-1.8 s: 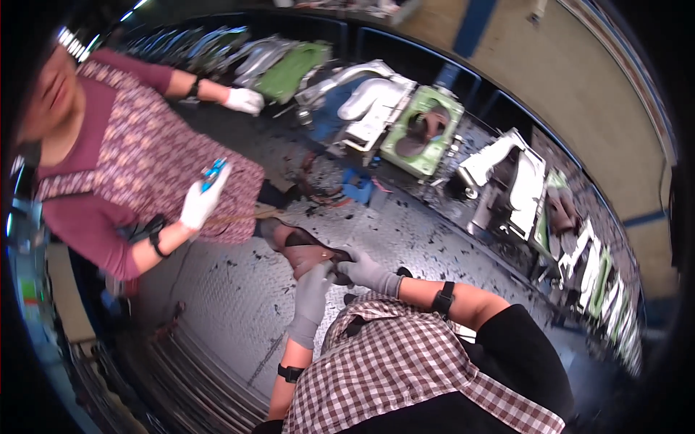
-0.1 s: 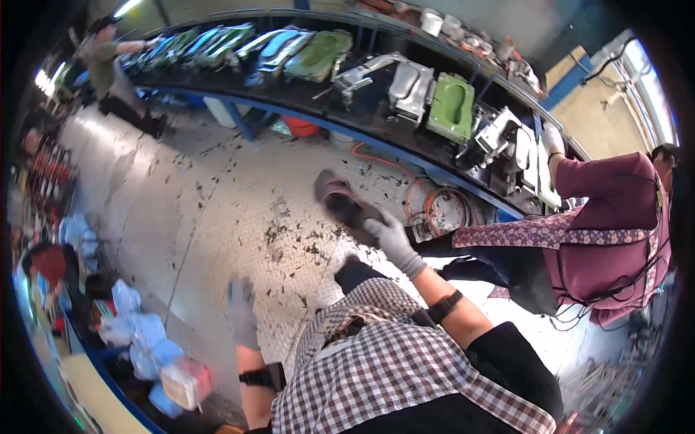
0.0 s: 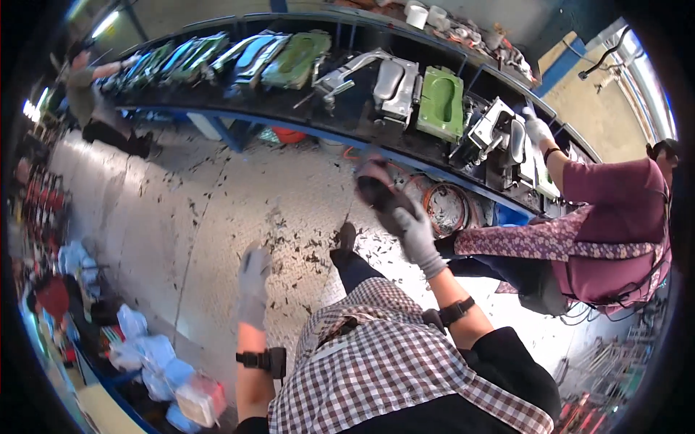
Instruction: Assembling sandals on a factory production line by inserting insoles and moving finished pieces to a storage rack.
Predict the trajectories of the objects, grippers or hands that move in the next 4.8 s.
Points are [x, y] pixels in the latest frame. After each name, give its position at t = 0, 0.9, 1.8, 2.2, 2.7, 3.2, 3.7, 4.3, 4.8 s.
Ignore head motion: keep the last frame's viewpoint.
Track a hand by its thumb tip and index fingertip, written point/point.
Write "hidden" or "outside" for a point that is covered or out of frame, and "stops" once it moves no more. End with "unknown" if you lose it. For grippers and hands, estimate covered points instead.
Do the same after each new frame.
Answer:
brown sandal with blue insole: [382, 195] [432, 72] [380, 91] [390, 80] [397, 71] [416, 72] stops
brown sandal with blue insole: hidden [521, 124] [521, 124] [521, 124] [521, 124] [535, 130] [531, 123] [514, 145] [511, 150]
silver metal shoe last: hidden hidden hidden hidden [509, 139] [510, 144] [497, 158] hidden hidden
left hand: [256, 255]/[256, 248] [385, 75]/[388, 87] [383, 83]/[377, 80] [390, 74]/[384, 68] [395, 73]/[388, 66] [514, 153]/[506, 139] [508, 150]/[500, 149] [503, 159]/[497, 158] [505, 143]/[497, 134]
right hand: [394, 211]/[394, 200] [443, 86]/[443, 89] [386, 104]/[399, 98] [400, 87]/[410, 79] [524, 160]/[533, 171] [534, 163]/[535, 163] [520, 138]/[524, 134] [518, 151]/[517, 149] [514, 157]/[517, 153]

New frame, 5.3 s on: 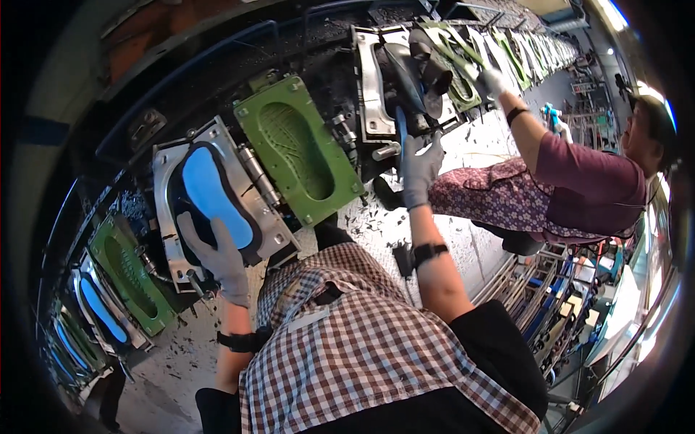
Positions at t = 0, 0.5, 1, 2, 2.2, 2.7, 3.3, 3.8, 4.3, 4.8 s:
brown sandal with blue insole: [406, 109] [451, 140] [386, 104] [399, 132] [409, 115] [428, 88] [430, 51] [408, 108] [410, 99] [428, 76]
brown sandal with blue insole: [431, 71] [431, 71] [431, 71] [460, 86] [482, 72] [482, 72] [482, 72] [482, 72] [482, 72] [496, 71]
silver metal shoe last: hidden [412, 69] [412, 69] [412, 69] [412, 69] [399, 107] [410, 118] hidden hidden hidden
left hand: [215, 220]/[185, 214] [411, 176]/[405, 177] [341, 124]/[334, 113] [354, 138]/[349, 125] [375, 121]/[362, 110] [371, 82]/[372, 84] [374, 101]/[383, 104] [387, 119]/[372, 120] [398, 89]/[373, 73] [431, 91]/[417, 70]
right hand: [413, 136]/[440, 130] [441, 161]/[446, 147] [439, 94]/[455, 85] [458, 109]/[459, 99] [454, 114]/[457, 98] [459, 92]/[451, 84] [429, 63]/[431, 55] [422, 147]/[418, 140] [411, 109]/[413, 93] [451, 106]/[444, 94]

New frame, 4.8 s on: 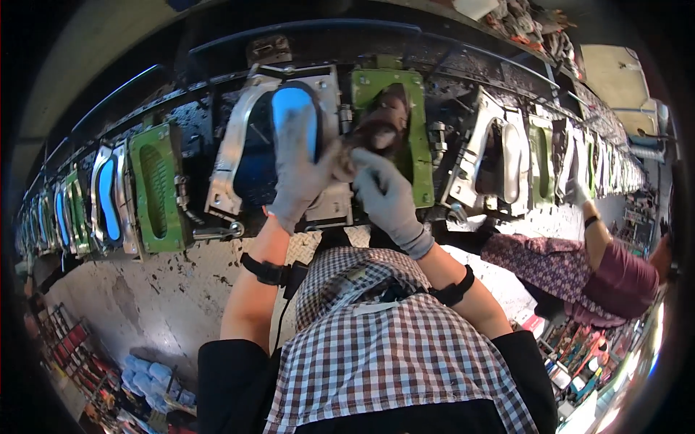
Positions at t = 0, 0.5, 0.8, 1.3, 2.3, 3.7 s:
brown sandal with blue insole: [294, 125] [314, 145] [314, 145] [314, 145] [314, 145] hidden
brown sandal with blue insole: [377, 130] [548, 162] [573, 169] [550, 153] [528, 161] hidden
silver metal shoe last: [510, 161] [510, 161] [488, 154] [488, 190] hidden hidden
left hand: [334, 146]/[307, 109] [485, 173]/[474, 147] [493, 152]/[485, 142] [497, 202]/[488, 196] [481, 134]/[465, 120] [556, 262]/[552, 260]
right hand: [359, 178]/[359, 154] [497, 179]/[501, 166] [537, 185]/[536, 178] [495, 173]/[493, 166] [504, 152]/[506, 138] [526, 322]/[526, 321]

